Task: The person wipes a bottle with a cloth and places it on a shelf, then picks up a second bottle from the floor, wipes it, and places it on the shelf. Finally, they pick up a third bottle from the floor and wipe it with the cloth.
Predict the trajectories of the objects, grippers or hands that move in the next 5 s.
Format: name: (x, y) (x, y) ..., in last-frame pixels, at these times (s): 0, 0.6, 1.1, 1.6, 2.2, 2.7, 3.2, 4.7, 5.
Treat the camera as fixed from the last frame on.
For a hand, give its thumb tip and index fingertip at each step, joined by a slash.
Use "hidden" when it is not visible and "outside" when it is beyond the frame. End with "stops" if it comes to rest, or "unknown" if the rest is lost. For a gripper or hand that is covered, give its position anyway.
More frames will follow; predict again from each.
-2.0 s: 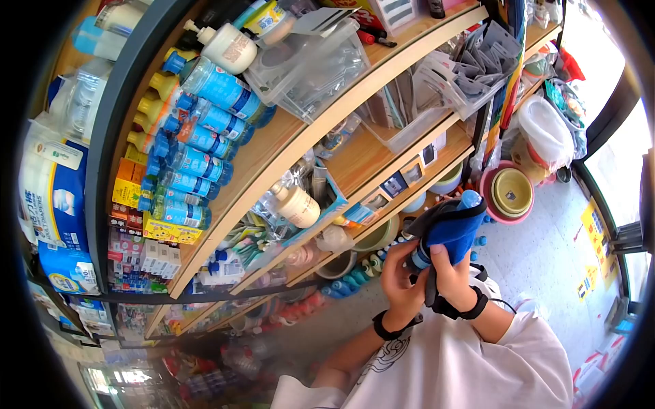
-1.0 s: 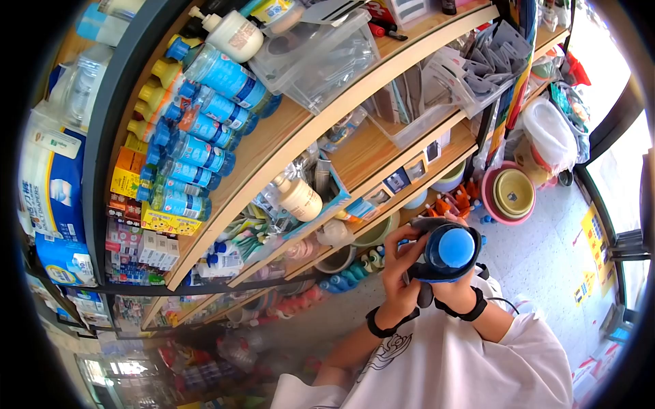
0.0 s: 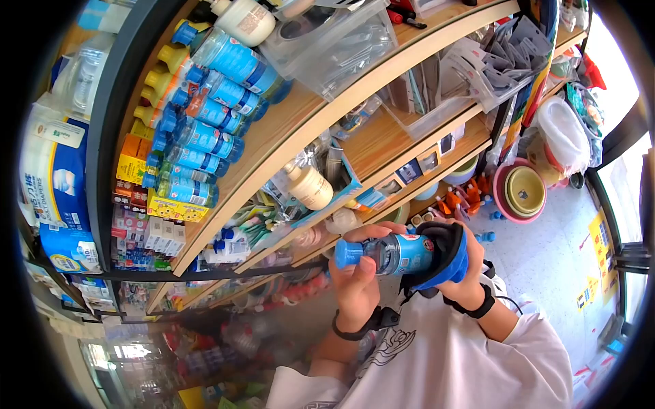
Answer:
small blue-capped bottle with blue label: (394, 255) (373, 264) (178, 178) (191, 173) (198, 176) (199, 171) (199, 171) hidden hidden
blue and dark grey cloth: (446, 258) (439, 238) (452, 228) (471, 225) (472, 224) (475, 223) (478, 220) (498, 291) (490, 302)
left hand: (367, 263)/(381, 229) (374, 305)/(359, 257) (141, 167)/(153, 154) (167, 153)/(173, 150) (175, 151)/(159, 146) (208, 156)/(171, 143) (231, 184)/(217, 169) (522, 251)/(530, 255) (521, 272)/(521, 282)
right hand: (418, 277)/(439, 224) (436, 220)/(425, 225) (453, 210)/(442, 210) (473, 204)/(463, 196) (477, 205)/(468, 196) (480, 206)/(470, 197) (483, 203)/(473, 199) (506, 284)/(503, 282) (496, 297)/(493, 294)

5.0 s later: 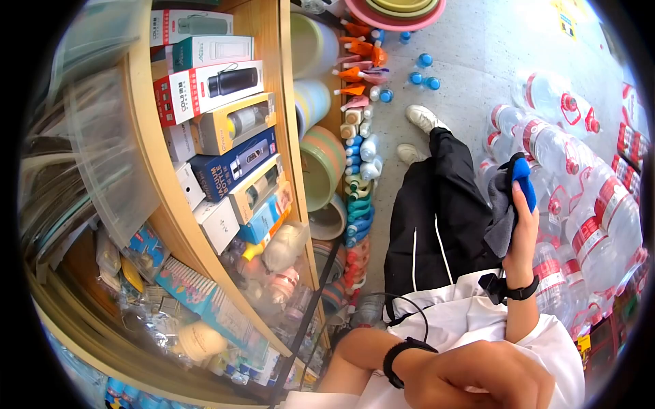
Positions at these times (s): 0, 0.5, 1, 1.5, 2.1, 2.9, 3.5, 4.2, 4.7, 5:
blue and dark grey cloth: (512, 196) (489, 174) (408, 163) (319, 259) (317, 226) (321, 216) (335, 177) (333, 222) (340, 238) (331, 249)
white tissue: hidden hidden hidden hidden hidden outside (586, 30) hidden hidden hidden
left hand: outside (504, 248)/(452, 128) (444, 191)/(374, 136) (303, 262)/(289, 237) (298, 223)/(292, 210) (301, 215)/(294, 199) (315, 177)/(281, 159) (311, 222)/(305, 204) (322, 246)/(304, 213) (307, 255)/(283, 213)
right hand: (516, 184)/(506, 175) (495, 212)/(487, 162) unknown

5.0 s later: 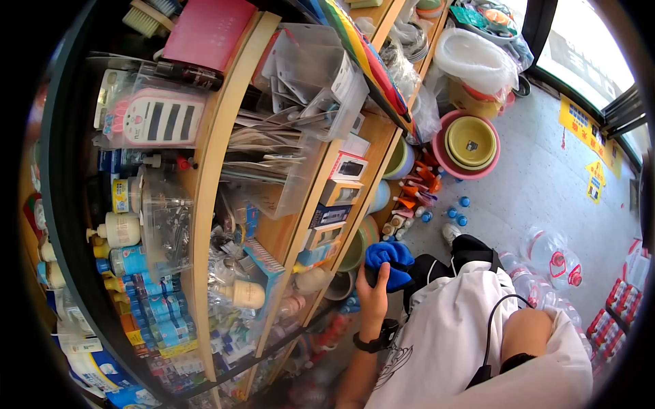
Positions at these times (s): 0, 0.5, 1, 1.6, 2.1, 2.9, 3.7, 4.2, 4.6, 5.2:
white tissue: (551, 376) outside outside outside hidden hidden hidden hidden hidden hidden
right hand: (444, 390)/(462, 347) (470, 364)/(495, 346) outside/(502, 399) outside outside outside unknown

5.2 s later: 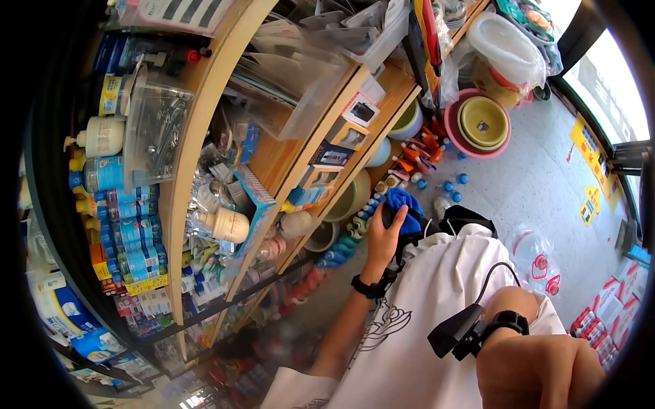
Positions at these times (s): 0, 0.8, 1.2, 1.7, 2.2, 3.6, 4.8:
left hand: (405, 204)/(398, 198) (408, 206)/(403, 202) (406, 205)/(399, 195) (407, 205)/(402, 201) (411, 204)/(404, 197) (415, 211)/(409, 206) (416, 207)/(410, 202)

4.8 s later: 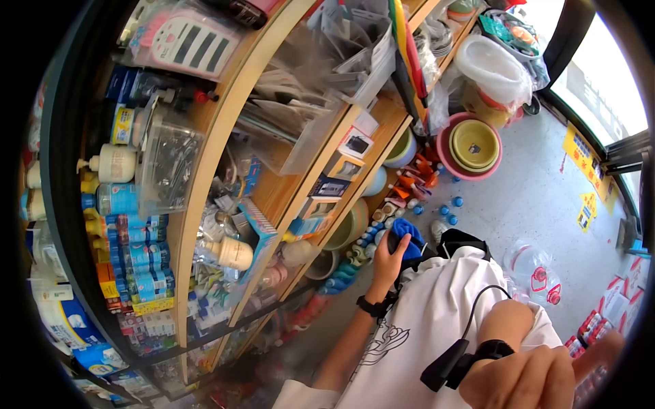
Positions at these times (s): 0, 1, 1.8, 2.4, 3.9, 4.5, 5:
blue and dark grey cloth: (406, 239) (384, 242) (419, 203) (452, 237) (475, 247) stops
white tissue: hidden outside (389, 9) hidden hidden hidden hidden
left hand: (407, 233)/(403, 228) (384, 235)/(379, 232) (418, 203)/(415, 200) (441, 230)/(442, 233) (458, 189)/(452, 184) (466, 187)/(459, 174) (463, 184)/(460, 177)

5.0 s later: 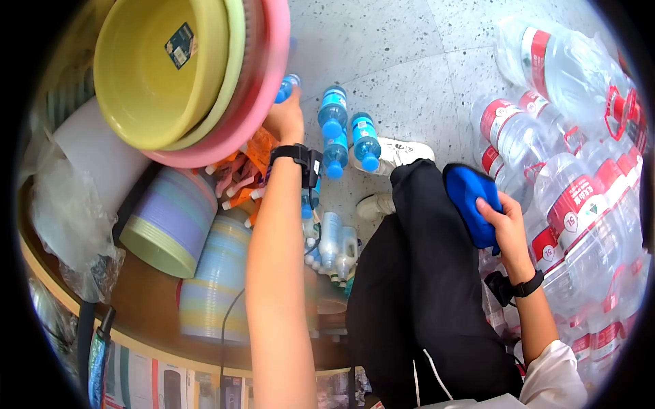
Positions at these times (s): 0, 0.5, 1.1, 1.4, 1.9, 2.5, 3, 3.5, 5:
blue and dark grey cloth: (472, 202) (489, 277) hidden hidden hidden hidden hidden hidden hidden
small blue-capped bottle with blue label: (287, 88) (287, 213) hidden hidden hidden hidden hidden hidden hidden
left hand: (295, 85)/(271, 83) (309, 219)/(275, 214) outside unknown
right hand: (480, 197)/(474, 196) (497, 284)/(509, 277) unknown

